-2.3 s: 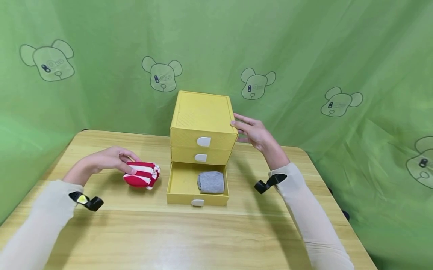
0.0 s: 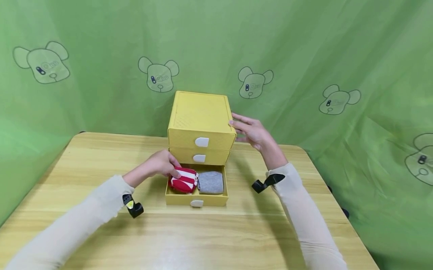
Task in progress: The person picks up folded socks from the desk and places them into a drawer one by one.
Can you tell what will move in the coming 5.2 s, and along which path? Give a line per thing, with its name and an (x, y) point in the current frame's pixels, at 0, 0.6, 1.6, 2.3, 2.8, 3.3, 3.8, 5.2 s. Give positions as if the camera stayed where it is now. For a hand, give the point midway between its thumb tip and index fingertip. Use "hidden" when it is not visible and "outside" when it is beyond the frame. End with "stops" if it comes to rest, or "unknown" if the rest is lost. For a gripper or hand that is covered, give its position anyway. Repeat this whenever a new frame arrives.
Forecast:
left hand: (192, 173) (193, 174) (193, 176) (192, 174) (195, 168) (203, 185) (206, 198) (208, 203)

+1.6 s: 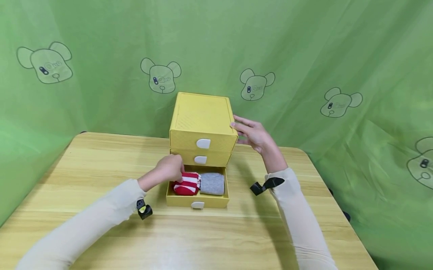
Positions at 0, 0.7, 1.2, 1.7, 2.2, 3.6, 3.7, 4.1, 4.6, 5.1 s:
yellow drawer with white handle: (198, 192) (198, 192) (198, 192) (198, 192) (198, 192) (198, 191) (198, 191) (197, 189) (197, 183) (198, 178)
left hand: (194, 177) (193, 175) (196, 170) (204, 187) (207, 200) (208, 204) (208, 204) (208, 201) (208, 194) (209, 187)

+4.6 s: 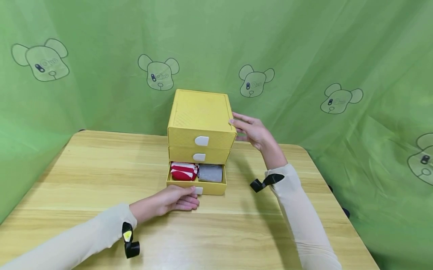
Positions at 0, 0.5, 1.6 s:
yellow drawer with white handle: (196, 181) (197, 176) (197, 170)
left hand: (207, 192) (208, 185) (208, 174)

